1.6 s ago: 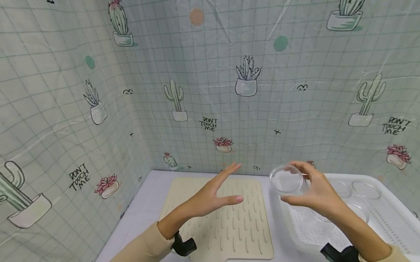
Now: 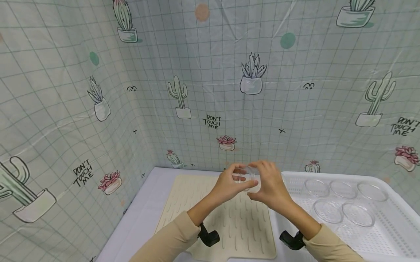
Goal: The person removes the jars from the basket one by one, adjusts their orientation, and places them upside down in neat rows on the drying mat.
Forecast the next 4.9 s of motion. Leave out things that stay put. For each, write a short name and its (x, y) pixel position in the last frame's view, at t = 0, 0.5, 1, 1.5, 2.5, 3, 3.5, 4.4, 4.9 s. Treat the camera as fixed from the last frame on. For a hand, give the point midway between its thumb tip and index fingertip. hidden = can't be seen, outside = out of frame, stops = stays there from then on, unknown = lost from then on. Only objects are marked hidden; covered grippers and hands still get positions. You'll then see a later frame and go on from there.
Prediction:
clear plastic jar: (253, 178) (250, 179) (245, 172) (245, 172) (238, 172) (227, 171) (218, 172) (195, 177) (192, 176)
left hand: (252, 173) (242, 169) (232, 164) (231, 164) (213, 165) (195, 183) unknown
right hand: (249, 180) (254, 172) (264, 164) (262, 169) (250, 165) (241, 161) (228, 162) (196, 166) (193, 167)

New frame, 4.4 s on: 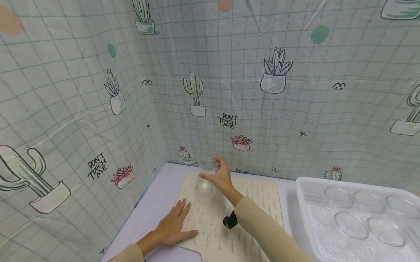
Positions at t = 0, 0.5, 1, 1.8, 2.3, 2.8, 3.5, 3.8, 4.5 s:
right hand: (209, 165) (206, 166) (202, 167) (205, 162) (212, 149) (229, 144) (268, 157) (299, 168) (357, 187)

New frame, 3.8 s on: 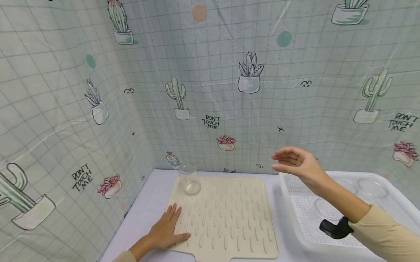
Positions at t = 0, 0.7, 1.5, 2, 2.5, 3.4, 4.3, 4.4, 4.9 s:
clear plastic jar: (353, 218) (353, 218) (353, 218) (353, 218) (355, 219) (355, 218) (372, 206) (374, 204) (367, 194)
right hand: (277, 160) (326, 171) (358, 192) (358, 198) (354, 205) (351, 209) (368, 192) (371, 191) (362, 179)

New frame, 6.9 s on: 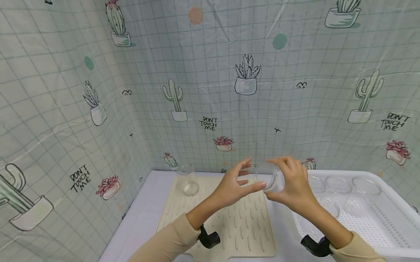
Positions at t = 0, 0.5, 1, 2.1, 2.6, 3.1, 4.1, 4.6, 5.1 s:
clear plastic jar: (270, 178) (258, 182) (255, 184) (254, 180) (259, 178) (257, 177) (251, 173) (243, 171) (236, 173)
left hand: (257, 169) (260, 175) (259, 179) (244, 171) (245, 170) (243, 171) (221, 181) (200, 198) (191, 210)
right hand: (267, 176) (259, 181) (254, 184) (278, 168) (269, 175) (267, 172) (261, 165) (254, 163) (245, 162)

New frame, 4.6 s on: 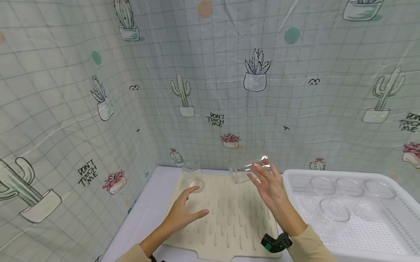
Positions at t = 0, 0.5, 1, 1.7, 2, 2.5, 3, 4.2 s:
clear plastic jar: (250, 170) (243, 172) (233, 173) (224, 177) (221, 178) stops
left hand: (206, 196) (196, 207) (194, 211) (194, 214) stops
right hand: (261, 162) (252, 161) (238, 162) (224, 167) (221, 169) (218, 171) (218, 170) (256, 143)

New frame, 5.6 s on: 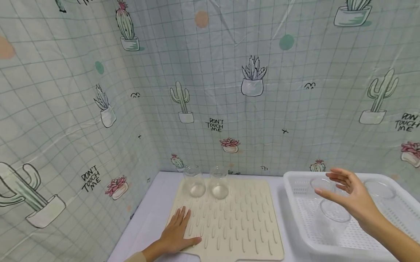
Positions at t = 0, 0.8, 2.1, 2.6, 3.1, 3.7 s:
clear plastic jar: (331, 219) (331, 219) (331, 219) (334, 216) (343, 210) (336, 202)
right hand: (325, 178) (339, 203) (328, 211) (332, 208) (340, 200) (334, 193)

